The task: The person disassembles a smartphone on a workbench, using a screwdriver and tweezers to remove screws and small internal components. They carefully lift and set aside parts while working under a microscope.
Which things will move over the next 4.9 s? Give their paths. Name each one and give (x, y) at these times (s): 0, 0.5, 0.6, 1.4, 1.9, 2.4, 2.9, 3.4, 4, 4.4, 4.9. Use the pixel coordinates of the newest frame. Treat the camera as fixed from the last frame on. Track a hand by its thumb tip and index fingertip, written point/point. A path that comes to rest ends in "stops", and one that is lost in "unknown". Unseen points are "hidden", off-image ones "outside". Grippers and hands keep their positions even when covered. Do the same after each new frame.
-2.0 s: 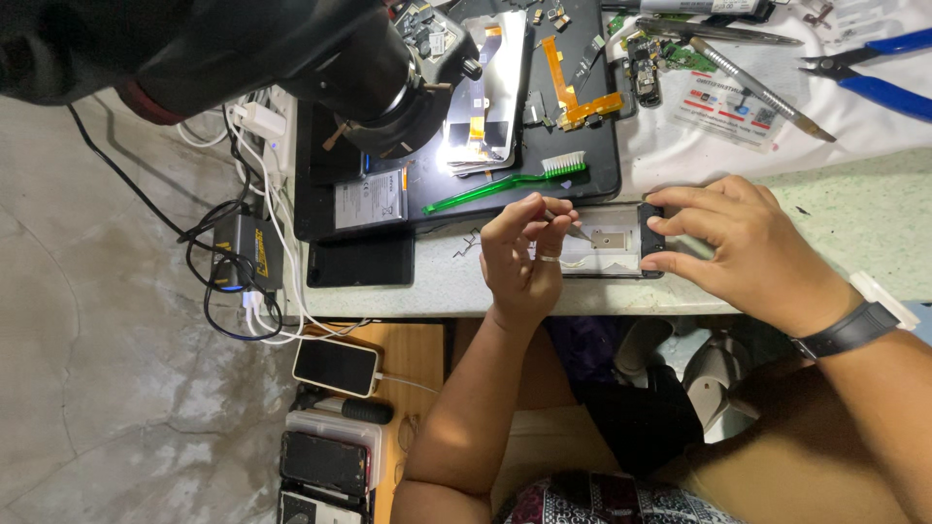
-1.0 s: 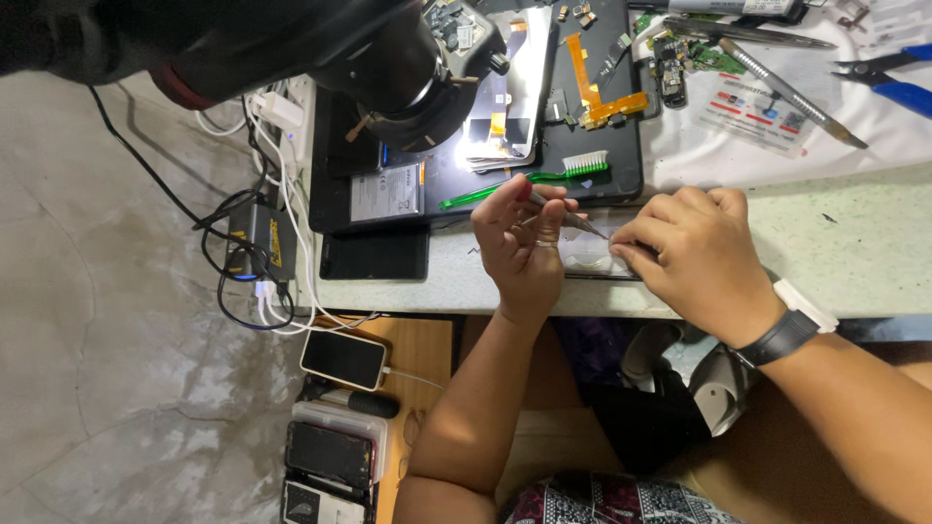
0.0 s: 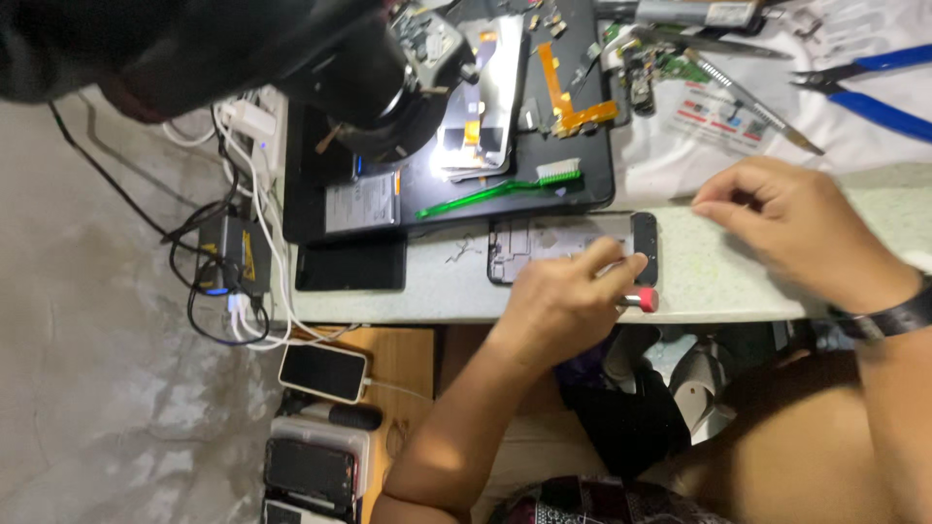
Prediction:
red-capped precision screwdriver: (629, 300) (646, 310) (645, 310) (643, 307) (643, 307) (642, 308) (634, 307) (585, 169) (619, 182) (626, 185) (630, 183)
left hand: (620, 285)/(639, 257) (627, 291)/(640, 260) (627, 291)/(640, 260) (625, 289)/(641, 257) (624, 291)/(640, 257) (623, 291)/(641, 259) (626, 302)/(640, 261) (606, 175)/(591, 163) (620, 188)/(604, 166) (632, 187)/(618, 167) (642, 191)/(627, 172)
right hand: (705, 206)/(704, 198) (659, 216)/(663, 209) (653, 217)/(657, 209) (642, 213)/(646, 207) (648, 212)/(646, 206) (653, 215)/(645, 207) (652, 237)/(648, 212) (653, 239)/(651, 224) (655, 271)/(643, 232) stops

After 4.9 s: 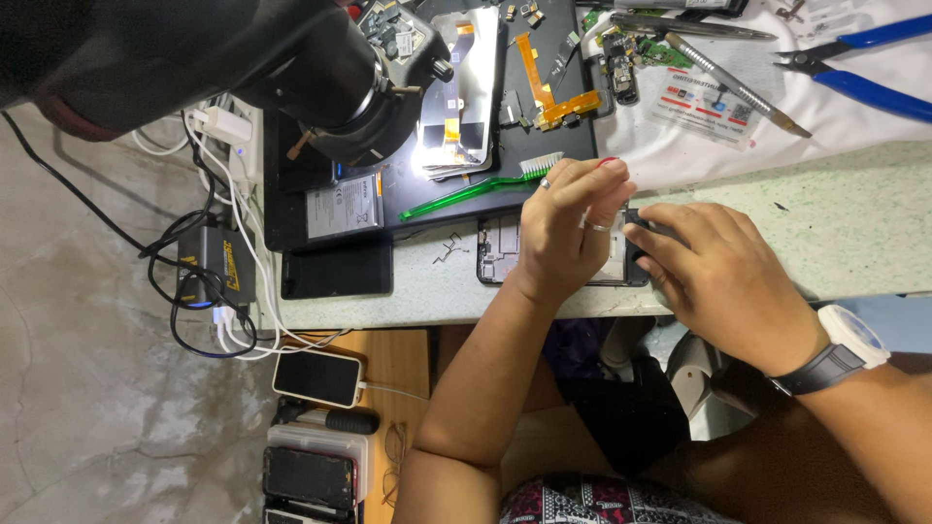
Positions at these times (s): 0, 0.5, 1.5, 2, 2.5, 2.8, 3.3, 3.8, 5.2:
red-capped precision screwdriver: (616, 178) (615, 171) (611, 171) (632, 166) (616, 167) (647, 175) (637, 170) (648, 176) (649, 172)
left hand: (629, 185)/(611, 167) (642, 176)/(613, 155) (630, 171)/(608, 150) (648, 181)/(639, 153) (639, 175)/(613, 146) (648, 190)/(644, 162) (649, 187)/(642, 158) (652, 191)/(643, 164) (640, 199)/(648, 169)
right hand: (645, 269)/(630, 232) (645, 268)/(628, 233) (643, 269)/(629, 236) (644, 271)/(631, 237) (646, 269)/(627, 234) (643, 272)/(634, 242) (644, 272)/(637, 246) (655, 247)/(655, 218) (652, 218)/(660, 203)

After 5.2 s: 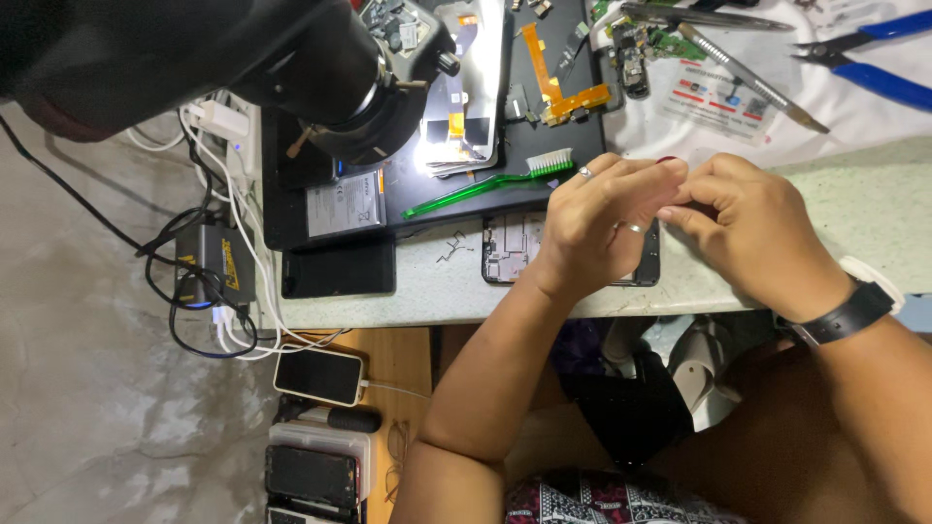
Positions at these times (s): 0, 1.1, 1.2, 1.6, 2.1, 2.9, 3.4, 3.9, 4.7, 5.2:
red-capped precision screwdriver: (666, 172) (573, 311) (574, 311) (575, 311) (577, 290) (596, 249) hidden hidden (589, 250) (592, 256)
opened smartphone frame: (569, 249) (567, 250) (568, 254) (572, 257) (570, 253) (577, 247) (590, 249) (586, 254) (571, 251) (572, 253)
left hand: (654, 199)/(666, 169) (567, 293)/(573, 288) (566, 294)/(573, 288) (564, 296)/(574, 292) (558, 287)/(581, 272) (603, 245)/(593, 238) unknown
right hand: (665, 218)/(673, 203) (657, 233)/(650, 212) (662, 226)/(655, 187) (666, 229)/(684, 173) (674, 228)/(665, 170) (672, 208)/(673, 169) (667, 215)/(664, 179) stops

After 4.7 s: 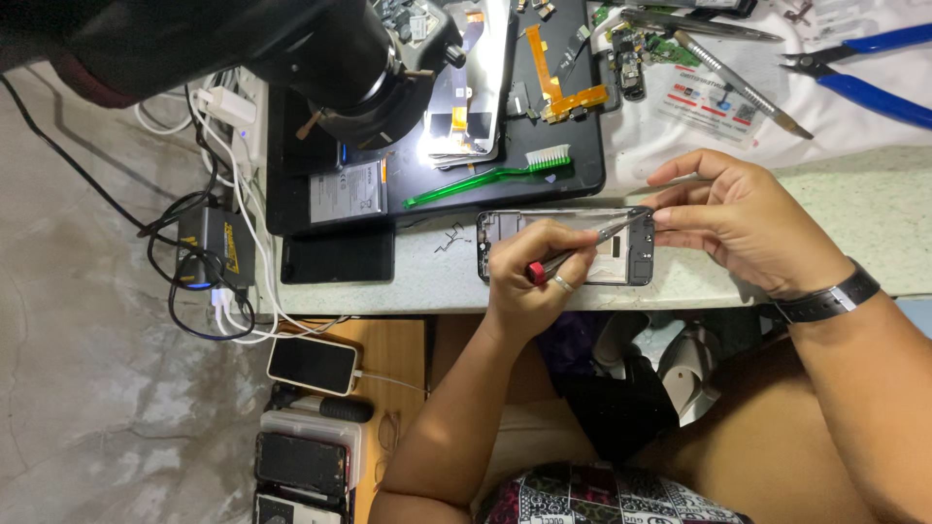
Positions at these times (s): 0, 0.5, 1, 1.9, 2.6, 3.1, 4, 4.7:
red-capped precision screwdriver: (582, 245) (586, 250) (583, 262) (606, 264) (614, 267) (600, 241) (609, 243) (584, 220)
opened smartphone frame: (565, 246) (566, 249) (567, 249) (568, 245) (560, 252) (559, 228) (558, 224) (559, 245)
left hand: (587, 252)/(590, 237) (592, 255)/(593, 243) (591, 271)/(595, 254) (612, 275)/(616, 265) (620, 299)/(623, 281) (604, 265)/(625, 252) (613, 264)/(628, 255) (608, 253)/(611, 222)
right hand: (666, 206)/(655, 181) (666, 214)/(656, 184) (669, 210)/(661, 177) (662, 215)/(651, 199) (653, 210)/(641, 203) (664, 224)/(647, 187) (657, 222)/(646, 186) (651, 208)/(637, 173)

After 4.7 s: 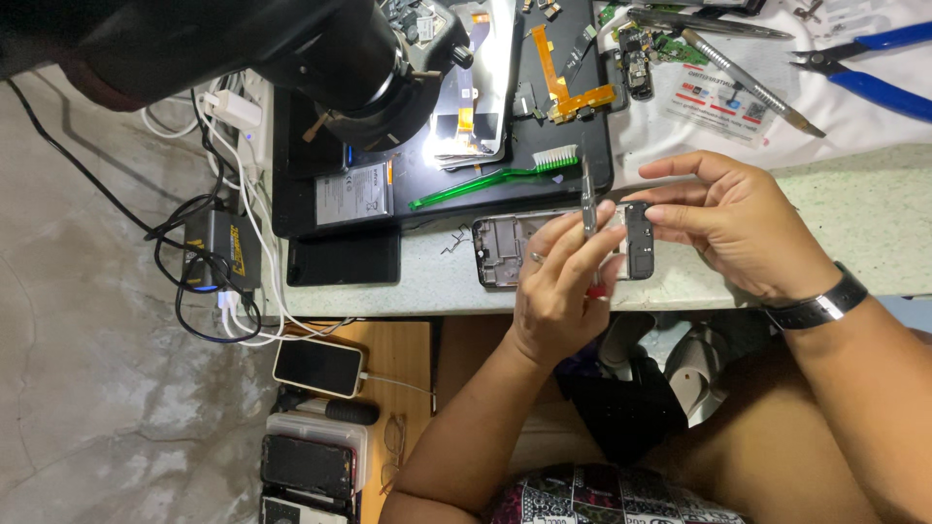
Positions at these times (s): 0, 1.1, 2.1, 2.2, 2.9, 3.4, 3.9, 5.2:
red-capped precision screwdriver: (590, 221) (637, 178) (528, 238) (507, 262) (461, 243) (467, 250) (473, 250) (501, 260)
opened smartphone frame: (564, 246) (552, 249) (572, 263) (578, 262) (570, 248) stops
left hand: (613, 254)/(616, 223) (651, 223)/(639, 221) (555, 274)/(554, 251) (535, 277)/(536, 260) (483, 261)/(483, 249) (485, 266)/(487, 259) (485, 263)/(484, 242) (498, 265)/(451, 242)
right hand: (657, 209)/(643, 174) (648, 241)/(668, 162) (646, 254)/(638, 214) (649, 251)/(636, 215) (578, 241)/(583, 231) (560, 226)/(571, 228) (574, 332)/(588, 317) (865, 33)/(868, 24)

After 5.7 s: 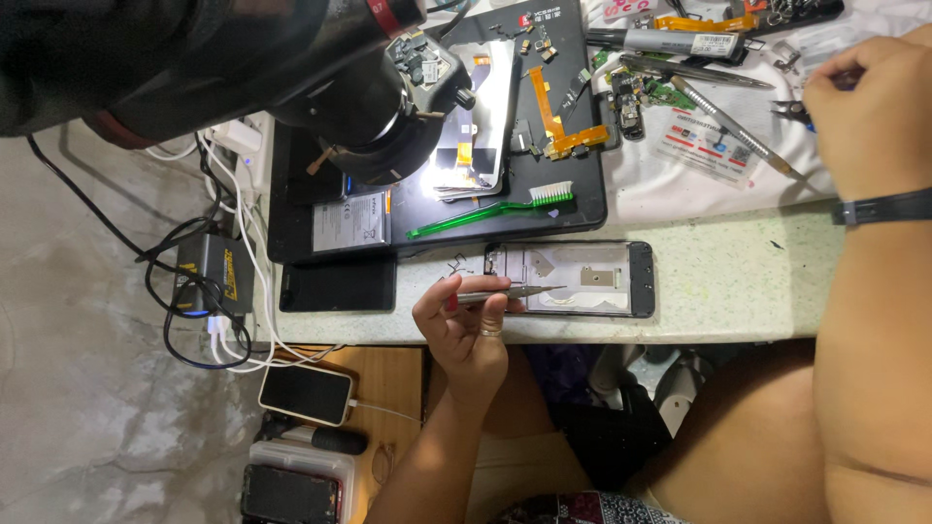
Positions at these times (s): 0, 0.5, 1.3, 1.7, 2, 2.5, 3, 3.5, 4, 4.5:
red-capped precision screwdriver: (501, 294) (495, 294) (492, 293) (508, 297) (504, 298) (515, 297) (518, 297) (519, 297) (519, 298) (530, 286)
left hand: (499, 301)/(457, 278) (494, 302)/(448, 281) (494, 300)/(449, 281) (512, 304)/(478, 289) (506, 305)/(468, 292) (518, 304)/(482, 286) (519, 304)/(486, 287) (520, 304)/(485, 287) (520, 305)/(483, 288) (523, 298)/(486, 280)
right hand: (826, 94)/(822, 90) (829, 85)/(836, 76) (571, 280)/(571, 274) (572, 280)/(577, 276) (625, 264)/(631, 260) (668, 265)/(664, 265) (641, 285)/(645, 271) (645, 280)/(648, 268) (648, 288)/(647, 276) (647, 273)/(652, 272)

